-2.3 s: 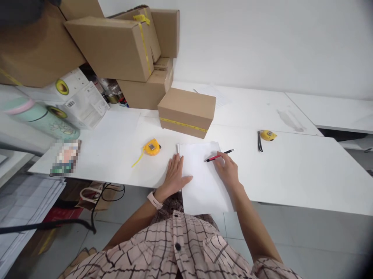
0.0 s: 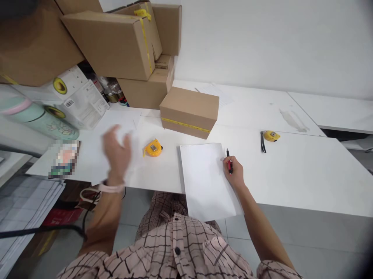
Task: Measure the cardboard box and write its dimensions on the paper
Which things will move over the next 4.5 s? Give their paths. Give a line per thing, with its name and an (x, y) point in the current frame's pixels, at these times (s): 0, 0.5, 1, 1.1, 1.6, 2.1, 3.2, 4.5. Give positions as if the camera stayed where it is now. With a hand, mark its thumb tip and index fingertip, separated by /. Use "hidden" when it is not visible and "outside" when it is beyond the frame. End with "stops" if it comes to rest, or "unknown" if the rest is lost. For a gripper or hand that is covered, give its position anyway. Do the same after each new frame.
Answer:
red and black pen: (229, 161) (225, 155) (230, 152) (231, 152) (226, 147) (204, 142) (220, 152) (216, 147)
left hand: (147, 143)/(144, 136) (199, 186)/(193, 164) (200, 183)/(195, 162) (200, 183)/(195, 162) (197, 174)/(192, 161) (200, 168)/(196, 154) (203, 174)/(202, 160) (204, 168)/(206, 156)
right hand: (225, 163)/(226, 163) (218, 158)/(219, 156) (221, 154)/(224, 151) (223, 154)/(226, 151) (221, 148)/(223, 148) (201, 136)/(196, 140) (211, 147)/(207, 147) (205, 146)/(209, 151)

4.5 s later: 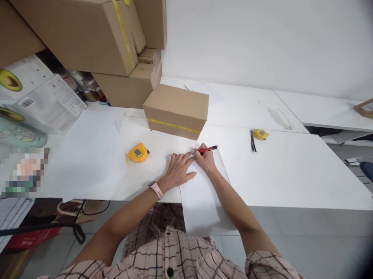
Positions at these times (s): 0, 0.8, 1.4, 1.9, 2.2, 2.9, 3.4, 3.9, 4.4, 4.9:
red and black pen: (206, 150) (205, 150) (206, 149) (206, 149) (207, 149) (206, 149) (207, 148) (214, 161) (229, 184) (225, 182)
right hand: (195, 149)/(199, 154) (195, 150)/(200, 154) (196, 150)/(200, 153) (197, 150)/(200, 153) (197, 149)/(201, 153) (197, 149)/(201, 153) (197, 150)/(201, 153) (207, 146)/(205, 146) (215, 162)/(217, 159) (216, 161)/(217, 158)

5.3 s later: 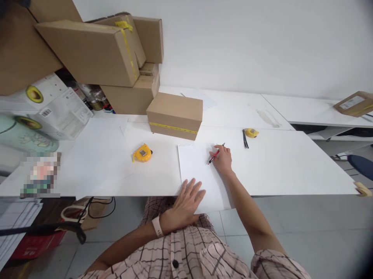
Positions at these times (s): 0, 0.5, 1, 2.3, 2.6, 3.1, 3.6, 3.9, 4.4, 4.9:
red and black pen: (216, 154) (211, 163) stops
yellow tape measure with yellow strap: (143, 153) (143, 153) (145, 150) (139, 148) (157, 160) (160, 134) (128, 119) (130, 118) (128, 118) (137, 138)
small cardboard box with yellow tape: (175, 116) (175, 116) (175, 116) (177, 132) (174, 133) stops
stack of white paper: (204, 177) (205, 185) stops
left hand: (202, 215)/(205, 192) (182, 180)/(182, 167) (151, 153)/(145, 144) (139, 150)/(142, 139) (149, 157)/(163, 150) (157, 127)/(162, 122) (129, 110)/(131, 112) (133, 109)/(135, 111) (130, 109)/(134, 112) (143, 140)/(149, 130)
right hand: (212, 152)/(213, 148) (212, 150)/(207, 142) (209, 144)/(207, 137) (208, 133)/(208, 123) (189, 146)/(182, 155) (191, 122)/(198, 133) (206, 119)/(210, 126) (201, 121)/(204, 129) (200, 122)/(203, 130) (205, 107)/(207, 116)

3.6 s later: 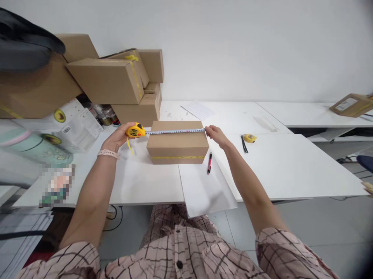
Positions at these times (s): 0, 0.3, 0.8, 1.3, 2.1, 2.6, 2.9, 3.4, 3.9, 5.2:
yellow tape measure with yellow strap: (136, 132) (138, 130) (136, 131) (144, 147) (175, 163) (148, 163) (141, 159) (159, 156) (174, 171) (152, 170)
small cardboard box with yellow tape: (178, 142) (178, 142) (178, 142) (178, 142) (178, 142) (178, 142) (175, 141) (175, 133) stops
left hand: (137, 124)/(138, 126) (140, 123)/(142, 125) (137, 123)/(141, 125) (149, 149)/(154, 140) (174, 151)/(180, 157) (148, 159)/(150, 152) (136, 153)/(141, 150) (160, 155)/(158, 145) (174, 168)/(174, 161) (154, 170)/(150, 157)
right hand: (204, 127)/(208, 134) (199, 130)/(203, 137) (199, 130)/(203, 137) (202, 117)/(204, 125) (179, 119)/(182, 124) (207, 110)/(199, 117) (202, 139)/(198, 133) (189, 116)/(185, 119) (182, 107)/(186, 120) (178, 112)/(187, 118)

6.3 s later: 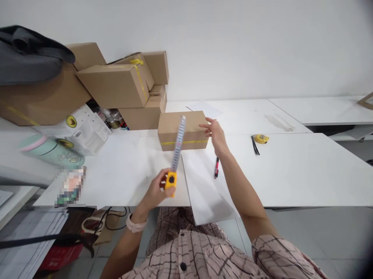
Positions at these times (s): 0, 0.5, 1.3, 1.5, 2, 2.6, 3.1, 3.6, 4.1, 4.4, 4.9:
red and black pen: (216, 167) (216, 167) (217, 163) (217, 159) (218, 162) (210, 152) (212, 145) (212, 147) (214, 147) (212, 147) (210, 148)
yellow tape measure with yellow strap: (171, 182) (182, 200) (164, 127) (169, 121) stops
left hand: (175, 186)/(174, 172) (185, 211)/(189, 191) (171, 137)/(163, 117) (172, 127)/(171, 114) (209, 174)/(209, 163) (211, 182)/(209, 165) (210, 177)/(207, 165) (210, 176)/(206, 165) (208, 173)/(206, 164) stops
right hand: (211, 121)/(204, 121) (218, 149)/(218, 146) (213, 160)/(218, 159) (216, 162)/(216, 158) (221, 159)/(217, 156) (199, 147)/(198, 152) (203, 148)/(204, 152) (204, 151)/(207, 154) stops

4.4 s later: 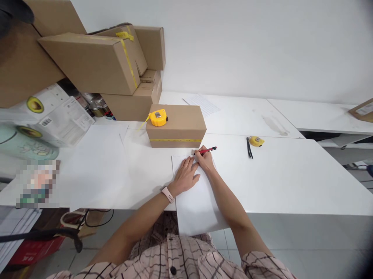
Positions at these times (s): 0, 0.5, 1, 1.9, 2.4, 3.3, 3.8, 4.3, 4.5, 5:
red and black pen: (206, 150) (204, 151) (204, 151) (204, 151) (205, 151) (205, 150) (207, 150) (206, 150) (210, 151) (202, 168)
left hand: (198, 175)/(199, 164) (199, 175)/(199, 164) (199, 175)/(198, 164) (198, 175)/(199, 164) (198, 175)/(198, 164) (199, 174)/(199, 164) (198, 174)/(199, 164) (198, 174)/(199, 164) (198, 174)/(199, 164) (166, 130)/(163, 122)
right hand: (196, 150)/(199, 154) (195, 151)/(198, 155) (194, 151)/(198, 155) (195, 152)/(198, 155) (196, 152)/(199, 155) (197, 151)/(200, 155) (198, 152)/(200, 154) (197, 152)/(200, 154) (201, 150)/(202, 153) (209, 162)/(200, 152)

